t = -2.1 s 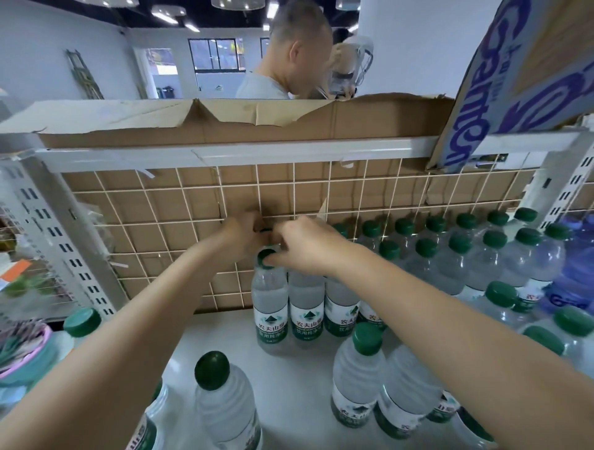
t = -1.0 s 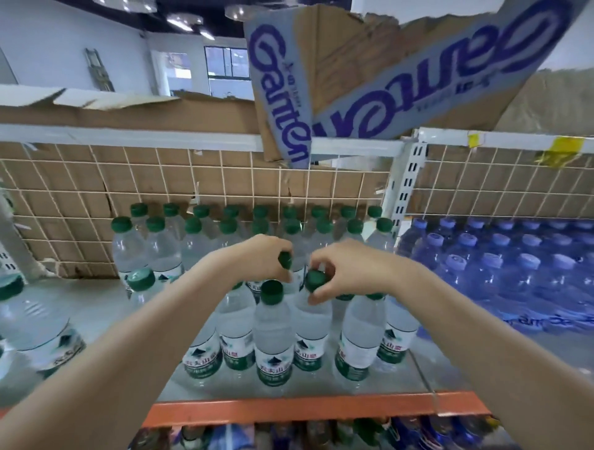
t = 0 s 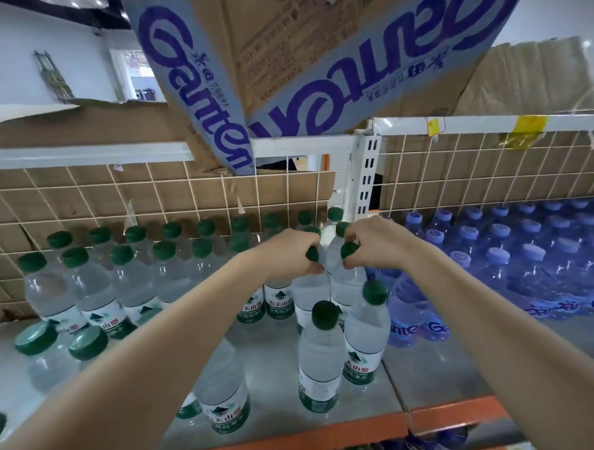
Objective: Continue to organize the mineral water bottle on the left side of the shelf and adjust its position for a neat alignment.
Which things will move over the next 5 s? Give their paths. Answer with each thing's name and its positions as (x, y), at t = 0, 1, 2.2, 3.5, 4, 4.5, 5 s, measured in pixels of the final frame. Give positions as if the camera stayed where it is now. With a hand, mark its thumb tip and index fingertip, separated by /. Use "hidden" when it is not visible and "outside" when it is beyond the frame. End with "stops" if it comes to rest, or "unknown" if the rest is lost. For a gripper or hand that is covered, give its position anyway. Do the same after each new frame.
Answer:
green-capped water bottle: (176, 385) (176, 385) (176, 385) (176, 385) (177, 366) (169, 329) (169, 320)
green-capped water bottle: (219, 388) (219, 388) (219, 388) (219, 388) (222, 370) (204, 334) (200, 317)
green-capped water bottle: (321, 359) (321, 359) (250, 314) (195, 322) stops
green-capped water bottle: (367, 334) (367, 334) (283, 320) hidden (280, 295) stops
left hand: (327, 270)/(317, 261) (322, 274)/(329, 245) (250, 287)/(257, 280) (174, 294)/(167, 288) (183, 328)/(163, 316) (163, 289)/(151, 285) (171, 274)/(157, 270)
right hand: (341, 262)/(351, 250) (345, 257)/(350, 242) (269, 288)/(285, 279) (168, 314)/(199, 310) (184, 329)/(219, 329) (181, 290)/(202, 290) (172, 279)/(192, 262)

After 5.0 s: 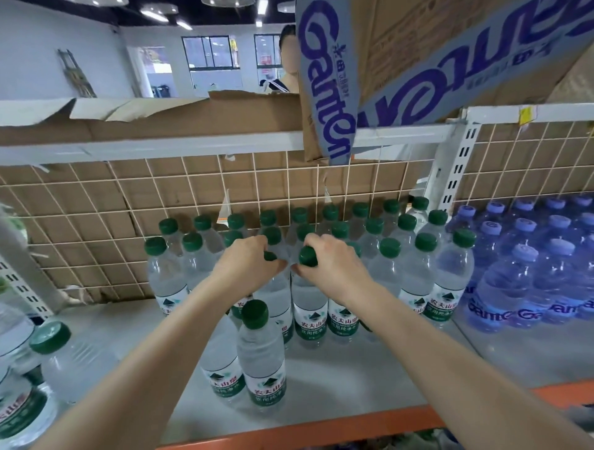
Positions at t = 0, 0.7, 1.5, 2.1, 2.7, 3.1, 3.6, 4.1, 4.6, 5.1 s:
green-capped water bottle: (221, 360) (221, 360) (198, 355) (190, 318) (196, 315) (193, 321) (195, 319) (193, 310) stops
green-capped water bottle: (262, 357) (262, 357) (249, 357) (230, 313) (229, 311) (230, 312) (231, 312) (226, 308) stops
green-capped water bottle: (277, 302) (274, 300) (262, 307) stops
green-capped water bottle: (79, 366) (79, 366) (79, 366) (79, 366) (79, 366) (79, 366) (79, 366) (79, 366) (66, 388) (90, 373)
green-capped water bottle: (14, 404) (14, 404) (14, 404) (14, 404) (14, 404) (14, 404) (14, 404) (14, 404) (14, 404) outside
left hand: (287, 258)/(269, 254) (274, 272)/(265, 256) (214, 302)/(185, 302) (208, 273)/(190, 261) (204, 267)/(188, 256) (198, 279)/(171, 267) (188, 287)/(180, 268) (163, 276)/(154, 250) outside outside
right hand: (291, 262)/(304, 246) (298, 266)/(300, 238) (220, 320)/(244, 311) (206, 275)/(231, 271) (210, 273)/(225, 251) (217, 276)/(225, 240) (222, 273)/(215, 249) (181, 279)/(184, 268) (55, 418)/(83, 338) (90, 405)/(109, 352)

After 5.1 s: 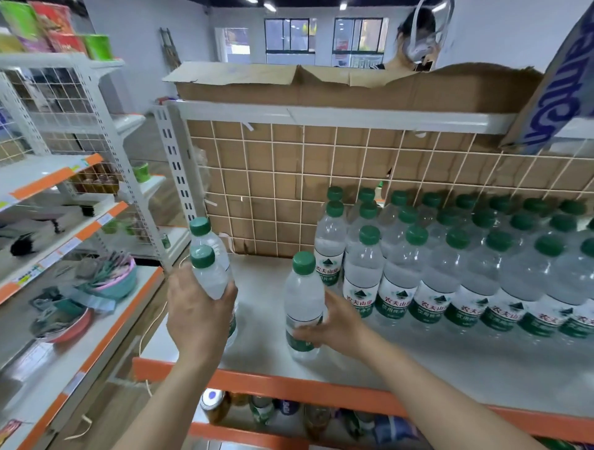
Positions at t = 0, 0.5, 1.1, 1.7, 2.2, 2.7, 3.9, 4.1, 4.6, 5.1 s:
green-capped water bottle: (303, 306) (311, 286) (315, 281) (325, 265) stops
green-capped water bottle: (214, 292) (274, 283) (275, 279) (274, 280) (275, 279) (275, 280) (275, 280) (274, 282) (297, 296) (387, 318)
green-capped water bottle: (211, 249) (211, 249) (211, 249) (211, 249) (211, 249) (211, 249) (211, 249) (212, 266) (228, 274) (329, 303)
left hand: (228, 280)/(197, 269) (288, 277)/(272, 250) (294, 275)/(279, 246) (288, 279)/(277, 255) (289, 277)/(280, 255) (291, 279)/(280, 254) (212, 263)/(184, 261) (226, 279)/(189, 255) (252, 282)/(225, 262) (363, 316)/(331, 295)
right hand: (291, 333)/(297, 294) (297, 316)/(312, 284) (300, 317)/(321, 292) (313, 303)/(340, 285) (318, 313)/(327, 307) (307, 315)/(301, 293) (259, 320)/(283, 286) (256, 317)/(276, 286) (285, 330)/(300, 296) (376, 355)/(388, 318)

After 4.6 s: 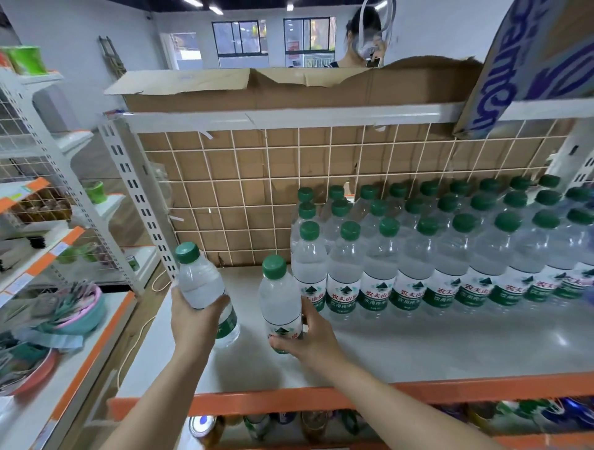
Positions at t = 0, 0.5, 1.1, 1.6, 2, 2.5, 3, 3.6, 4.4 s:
green-capped water bottle: (280, 304) (372, 313) (478, 299) (478, 296) (530, 296) (591, 285) (590, 278) (585, 276) outside
green-capped water bottle: (204, 292) (322, 308) (429, 297) (422, 300) (491, 301) (553, 290) (552, 282) (551, 282) (563, 282)
left hand: (231, 297)/(199, 281) (348, 316)/(314, 299) (452, 314)/(433, 296) (446, 350)/(413, 305) (523, 348)/(491, 309) (584, 334)/(545, 297) (587, 325)/(541, 294) (584, 323)/(540, 296) (588, 324)/(550, 303)
right hand: (272, 342)/(283, 304) (365, 351)/(372, 313) (467, 338)/(477, 298) (465, 339)/(476, 299) (528, 340)/(520, 294) (584, 327)/(582, 287) (592, 323)/(591, 291) (589, 320)/(585, 293) outside

